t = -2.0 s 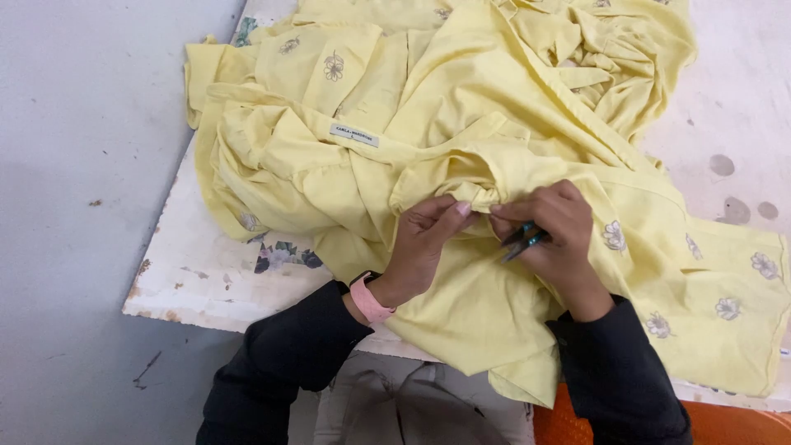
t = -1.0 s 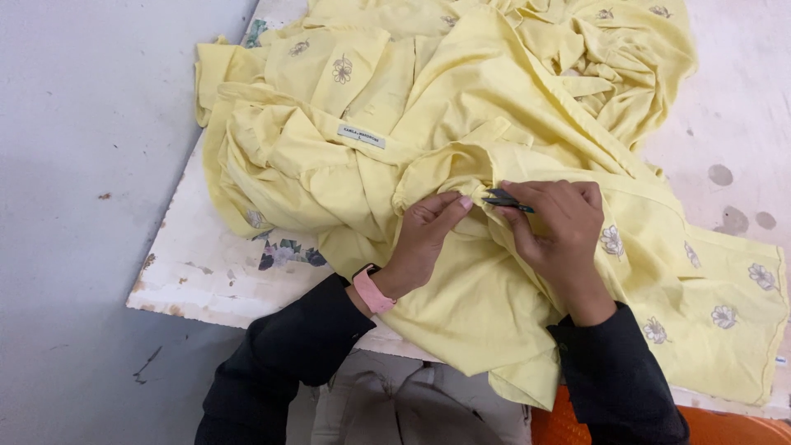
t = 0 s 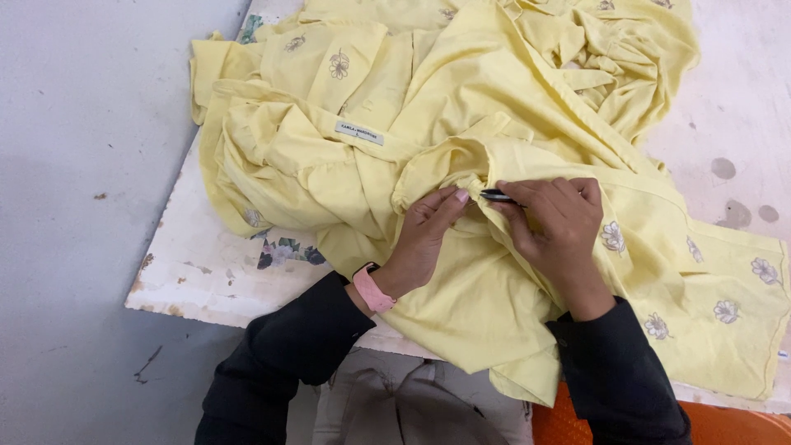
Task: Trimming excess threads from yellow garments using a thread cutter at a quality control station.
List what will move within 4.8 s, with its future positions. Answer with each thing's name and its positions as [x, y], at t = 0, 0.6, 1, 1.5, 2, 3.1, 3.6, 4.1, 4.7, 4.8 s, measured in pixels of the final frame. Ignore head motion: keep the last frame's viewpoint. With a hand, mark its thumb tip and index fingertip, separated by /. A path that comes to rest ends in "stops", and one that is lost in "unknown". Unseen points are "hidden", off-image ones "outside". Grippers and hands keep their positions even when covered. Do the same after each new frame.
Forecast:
teal and black thread cutter: [501, 195] [499, 202] [500, 198] [504, 234] [511, 201] [506, 233] [507, 255] [513, 250] [495, 234] [499, 251]
left hand: [459, 194]/[469, 189] [463, 197]/[471, 194] [464, 193]/[475, 190] [472, 202]/[471, 210] [464, 198]/[464, 203] [473, 201]/[473, 207] [469, 195]/[473, 199] [476, 209]/[484, 205] [459, 187]/[480, 190] [459, 190]/[476, 191]
right hand: [494, 197]/[500, 185] [489, 201]/[494, 190] [491, 199]/[496, 186] [496, 210]/[498, 207] [493, 207]/[496, 184] [489, 205]/[487, 204] [509, 223]/[499, 220] [484, 219]/[483, 221] [484, 202]/[476, 201] [482, 213]/[475, 213]

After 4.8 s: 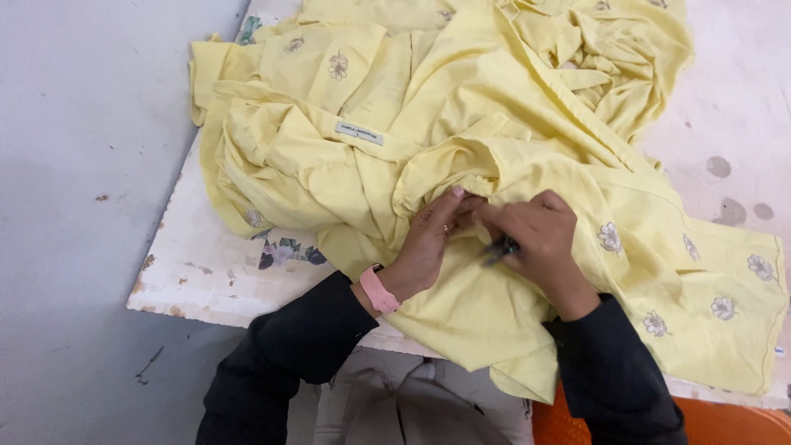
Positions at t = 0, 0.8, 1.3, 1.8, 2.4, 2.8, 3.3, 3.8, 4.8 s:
yellow embroidered garment: [467, 192] [465, 207] [468, 208] [465, 202] [459, 200] [461, 203] [458, 211] [458, 214] [462, 208]
teal and black thread cutter: [501, 250] [498, 224] [471, 346] [468, 271] [510, 160] [491, 172] [471, 185] [471, 185] [507, 167]
left hand: [460, 189]/[477, 190] [437, 173]/[438, 175] [395, 155]/[402, 139] [371, 178]/[336, 136] [441, 184]/[414, 173] [441, 183]/[421, 178] [439, 190]/[422, 178] [441, 197]/[421, 187] [435, 193]/[416, 187]
right hand: [483, 212]/[476, 212] [486, 232]/[486, 210] [483, 349]/[481, 332] [434, 293]/[437, 273] [475, 153]/[482, 143] [470, 180]/[483, 158] [456, 192]/[461, 173] [455, 189]/[464, 174] [477, 172]/[500, 143]

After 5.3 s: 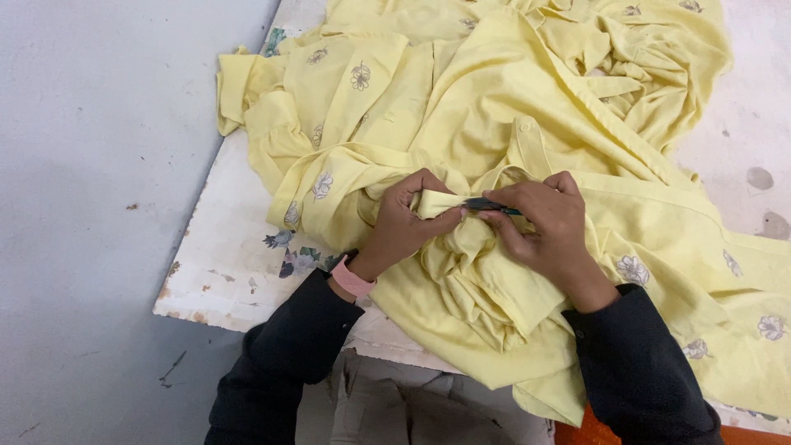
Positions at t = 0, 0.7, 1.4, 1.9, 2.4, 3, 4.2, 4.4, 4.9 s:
yellow embroidered garment: [480, 230] [478, 233] [480, 230] [485, 217] [490, 215] [483, 223] [484, 228] stops
teal and black thread cutter: [494, 206] [493, 210] [521, 198] [637, 175] [674, 149] [510, 199] [514, 201] [518, 205] [498, 214]
left hand: [457, 210]/[445, 198] [459, 213]/[448, 201] [461, 221]/[431, 205] [391, 170]/[376, 160] [436, 180]/[443, 173] [451, 200]/[436, 191] [471, 210]/[458, 205] [452, 206]/[454, 210] [450, 212]/[449, 219]
right hand: [481, 208]/[485, 192] [474, 214]/[479, 200] [501, 194]/[501, 188] [620, 146]/[617, 147] [663, 123]/[670, 127] [492, 201]/[506, 181] [497, 200]/[510, 182] [490, 210]/[510, 183] [483, 213]/[486, 199]

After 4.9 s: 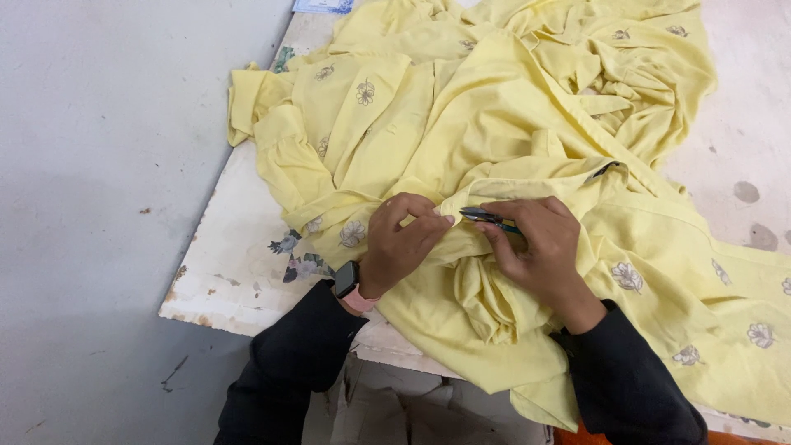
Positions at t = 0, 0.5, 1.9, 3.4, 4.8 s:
teal and black thread cutter: [492, 219] [508, 211] [488, 219] [521, 203] [509, 230]
left hand: [448, 217]/[447, 224] [455, 226]/[450, 232] [447, 209]/[434, 227] [443, 192]/[438, 176] [471, 262]/[464, 236]
right hand: [478, 218]/[481, 205] [489, 212]/[499, 196] [477, 222]/[480, 200] [497, 198]/[511, 179] [492, 234]/[511, 221]

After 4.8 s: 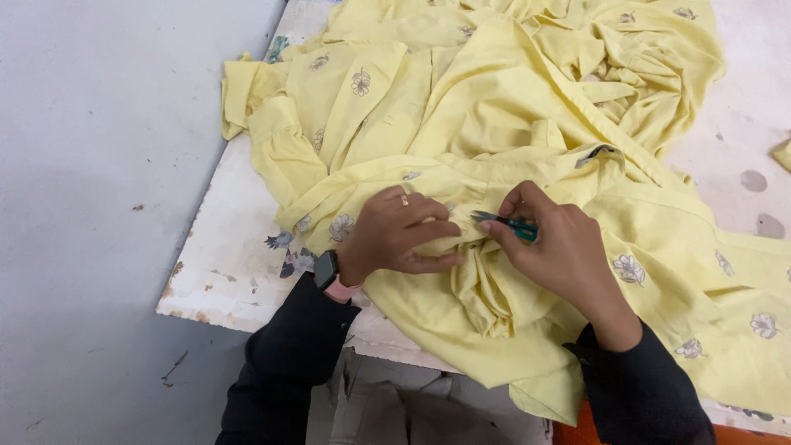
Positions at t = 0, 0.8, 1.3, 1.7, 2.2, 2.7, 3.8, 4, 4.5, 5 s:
yellow embroidered garment: [480, 240] [461, 247] [473, 204] [473, 220] [455, 215] [469, 212] [508, 210] [498, 217] [490, 220] [475, 218]
teal and black thread cutter: [507, 224] [484, 234] [459, 249] [519, 214] [479, 246] [531, 215] [620, 170] [594, 188] [545, 197] [514, 221]
left hand: [467, 257]/[460, 231] [446, 218]/[435, 210] [406, 164]/[390, 160] [384, 149]/[391, 169] [281, 127]/[302, 100] [311, 138]/[329, 117] [485, 252]/[496, 237] [473, 230]/[461, 168] [465, 207]/[455, 168] [452, 197]/[438, 151]
right hand: [489, 228]/[509, 215] [466, 241]/[486, 224] [444, 272]/[457, 220] [507, 227]/[496, 188] [496, 258]/[471, 226] [508, 203]/[518, 189] [596, 141]/[596, 151] [542, 159]/[547, 172] [511, 179]/[516, 186] [477, 203]/[480, 179]

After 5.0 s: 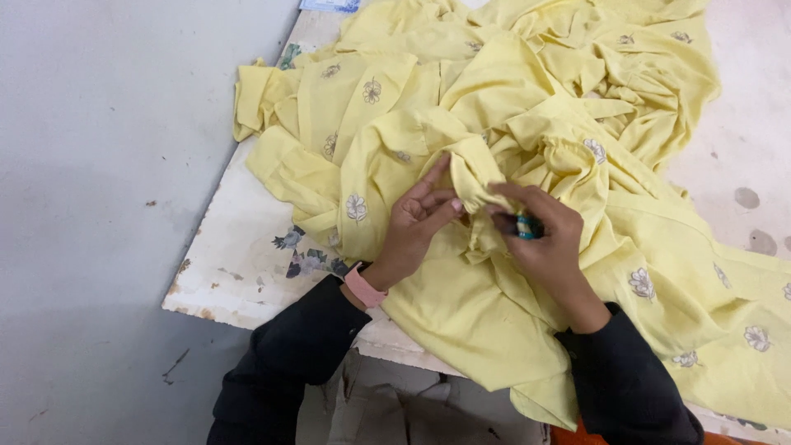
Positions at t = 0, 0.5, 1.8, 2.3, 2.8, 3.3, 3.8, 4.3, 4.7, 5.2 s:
teal and black thread cutter: [520, 225] [585, 194] [499, 234] [543, 203] [521, 222] [514, 241] [525, 238] [504, 228] [519, 224] [516, 226]
left hand: [460, 202]/[446, 157] [491, 236]/[487, 227] [394, 154]/[376, 143] [479, 248]/[463, 217] [462, 229]/[458, 225] [471, 243]/[471, 233] [469, 240]/[468, 228] [467, 237]/[468, 228] [481, 261]/[478, 244] [424, 168]/[397, 125]
right hand: [484, 207]/[489, 184] [555, 166]/[563, 165] [477, 244]/[492, 217] [516, 204]/[519, 201] [499, 224]/[509, 217] [488, 244]/[486, 227] [497, 244]/[499, 217] [485, 230]/[498, 220] [493, 228]/[503, 212] [507, 236]/[519, 220]

